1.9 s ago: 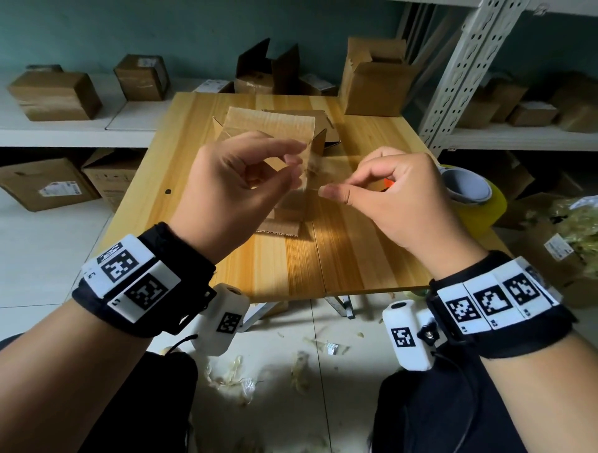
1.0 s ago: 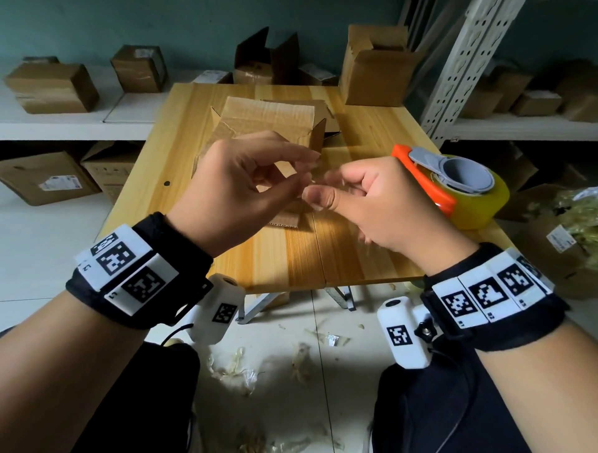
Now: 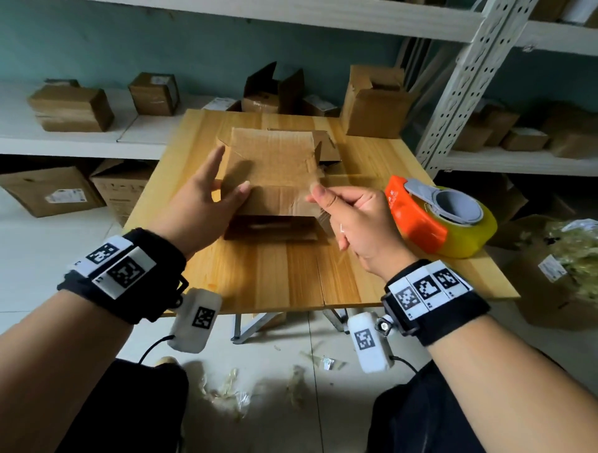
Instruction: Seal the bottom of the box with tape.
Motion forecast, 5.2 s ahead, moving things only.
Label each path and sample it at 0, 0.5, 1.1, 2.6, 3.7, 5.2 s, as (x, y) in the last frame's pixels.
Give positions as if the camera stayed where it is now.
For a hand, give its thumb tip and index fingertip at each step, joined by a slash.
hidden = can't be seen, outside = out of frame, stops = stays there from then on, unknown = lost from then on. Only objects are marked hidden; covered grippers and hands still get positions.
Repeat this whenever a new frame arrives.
small brown cardboard box: (272, 183) (286, 177) (308, 200) (307, 199) stops
strip of clear tape: (320, 194) (359, 181) (373, 186) (339, 93) (277, 130) (294, 153)
left hand: (249, 181)/(222, 138) (236, 157)/(248, 136) (282, 278)/(297, 183) (289, 162)/(301, 158) (260, 100)/(265, 120) (260, 152)/(265, 173)
right hand: (316, 187)/(308, 200) (373, 160)/(353, 177) (384, 166)/(371, 184) (349, 81)/(335, 114) (288, 124)/(287, 159) (318, 128)/(315, 121)

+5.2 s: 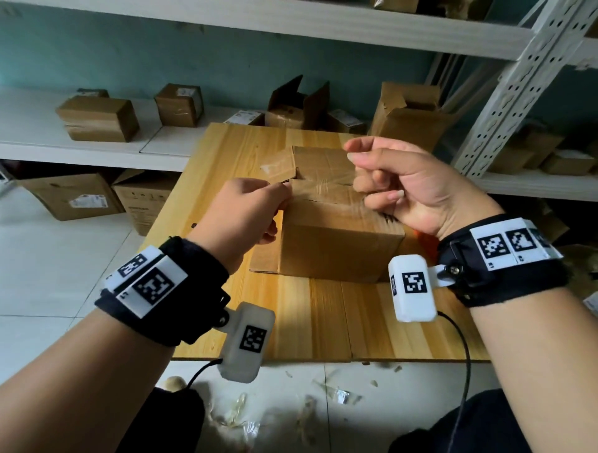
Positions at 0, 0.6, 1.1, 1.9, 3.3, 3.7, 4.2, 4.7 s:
strip of clear tape: (325, 183) (327, 187) (327, 188) (329, 193) (331, 198) (333, 195) stops
left hand: (288, 180)/(291, 202) (293, 182)/(284, 211) (297, 185)/(277, 189) (292, 180)/(291, 173) (292, 183)/(295, 184) (291, 185)/(286, 166) (310, 184)/(284, 160) (288, 179)/(308, 181)
right hand: (355, 159)/(351, 149) (356, 159)/(353, 149) (349, 161)/(346, 152) (351, 177)/(361, 152) (355, 194)/(367, 178) (373, 198)/(365, 196) (359, 190)/(393, 175) (381, 187)/(390, 166)

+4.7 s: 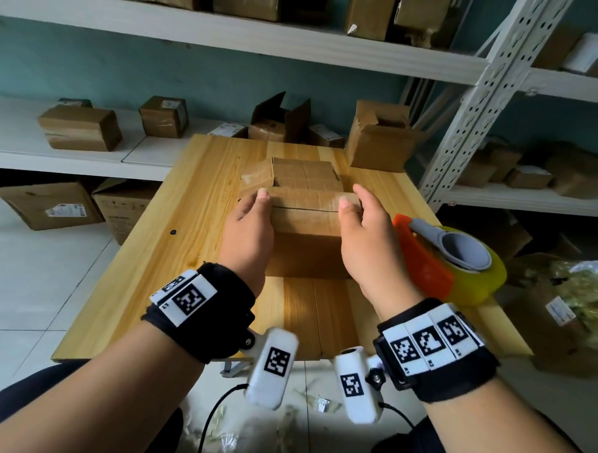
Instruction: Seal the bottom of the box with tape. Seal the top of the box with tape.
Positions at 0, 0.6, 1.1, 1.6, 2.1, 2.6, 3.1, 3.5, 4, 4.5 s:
small brown cardboard box: (306, 233) (306, 247) (306, 243) (313, 235) (307, 225) (309, 217) (307, 213) (305, 205) stops
orange tape dispenser with tape roll: (451, 259) (451, 259) (451, 259) (451, 259) (451, 259) (451, 259) (451, 259) (451, 259) (440, 259) (407, 268)
strip of clear tape: (306, 200) (304, 206) (306, 207) (302, 204) (309, 191) (309, 191) (307, 184) (304, 173) stops
left hand: (263, 187)/(281, 190) (301, 202)/(271, 173) (285, 203)/(295, 207) (317, 253)/(286, 198) (324, 250)/(285, 203) (321, 226)/(286, 186) (304, 219)/(275, 218) (303, 212)/(302, 244) (324, 209)/(333, 248) (357, 232)/(353, 256)
right hand: (348, 195)/(358, 177) (312, 204)/(347, 200) (338, 199)/(335, 185) (325, 201)/(344, 176) (340, 190)/(337, 181) (308, 214)/(322, 186) (316, 230)/(328, 176) (338, 218)/(352, 182) (399, 242)/(433, 231) (386, 262)/(408, 227)

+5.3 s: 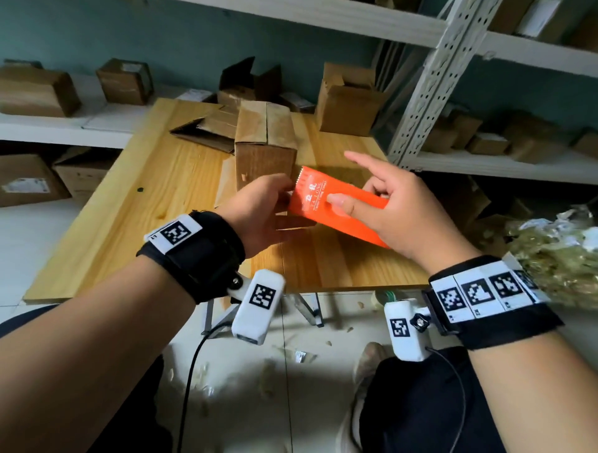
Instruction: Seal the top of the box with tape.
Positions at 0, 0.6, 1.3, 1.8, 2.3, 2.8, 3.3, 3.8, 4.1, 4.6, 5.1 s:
orange tape dispenser with tape roll: (348, 207) (346, 208) (333, 209) (350, 225) (340, 209) (369, 185) (323, 186) stops
strip of clear tape: hidden hidden hidden (261, 186) (303, 197) (348, 223) (276, 178) (267, 168) (278, 160) (268, 118) (252, 110)
left hand: (292, 185)/(308, 194) (299, 191)/(313, 190) (277, 176)/(286, 183) (216, 158)/(223, 164) (294, 199)/(293, 200) (352, 220)/(353, 216) (280, 148)/(276, 145) (262, 141)/(266, 131) (256, 138)/(256, 137) (228, 113)/(223, 96) (214, 93)/(208, 77)
right hand: (337, 191)/(349, 146) (336, 194)/(348, 157) (322, 201)/(329, 188) (347, 217)/(351, 201) (325, 191)/(335, 179) (319, 193)/(333, 185) (305, 157)/(264, 198) (291, 183)/(283, 182) (308, 167)/(312, 163) (314, 130)/(315, 126) (297, 118)/(299, 113)

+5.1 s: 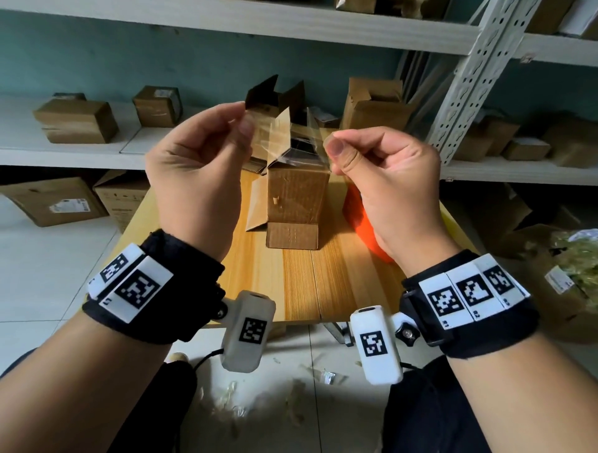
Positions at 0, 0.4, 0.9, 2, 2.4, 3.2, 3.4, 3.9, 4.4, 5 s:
small brown cardboard box: (295, 187) (295, 187) (295, 187) (278, 208) (288, 211) (287, 212) (288, 212) (301, 215) (312, 221) (314, 222)
strip of clear tape: (288, 140) (288, 141) (299, 93) (315, 119) (296, 171) (263, 125) (289, 103) (301, 182) (310, 198) (315, 199)
left hand: (251, 126)/(244, 111) (267, 141)/(250, 111) (239, 121)/(200, 84) (288, 179)/(266, 192) (292, 187)/(276, 186) (287, 185)/(297, 181) (293, 200)/(297, 184) (311, 199)/(301, 197) (306, 218)/(305, 198) (296, 185)/(306, 196)
right hand: (334, 145)/(336, 140) (329, 152)/(331, 147) (360, 130)/(365, 123) (331, 161)/(329, 162) (336, 168)/(340, 170) (308, 133)/(312, 135) (321, 128)/(324, 132) (329, 187)/(332, 189) (331, 189)/(337, 192) (337, 193)/(347, 198)

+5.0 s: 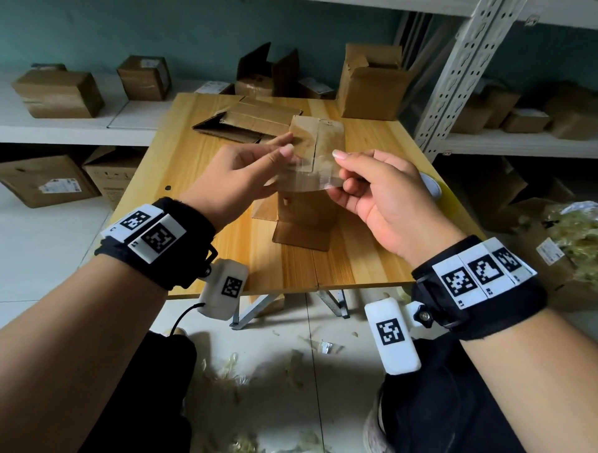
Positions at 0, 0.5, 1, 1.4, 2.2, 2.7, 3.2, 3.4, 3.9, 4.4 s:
small brown cardboard box: (310, 182) (313, 184) (314, 184) (314, 184) (312, 181) (312, 181) (311, 179) (310, 179) (304, 181) (292, 179)
strip of clear tape: (311, 166) (314, 166) (314, 168) (314, 170) (310, 172) (308, 183) (309, 180) (305, 183) (304, 174) (290, 173)
left hand: (292, 151)/(302, 164) (284, 141)/(301, 155) (285, 140)/(301, 153) (285, 144)/(299, 160) (277, 146)/(278, 159) (283, 164)/(284, 179) (283, 169)/(281, 184) (278, 172)/(279, 183) (273, 166)/(278, 170) (257, 146)/(263, 176)
right hand: (334, 159)/(344, 165) (341, 165)/(346, 173) (344, 166)/(350, 176) (339, 171)/(353, 177) (339, 171)/(355, 178) (336, 173)/(342, 184) (337, 170)/(340, 193) (336, 173)/(337, 195) (343, 160)/(351, 194) (319, 162)/(326, 188)

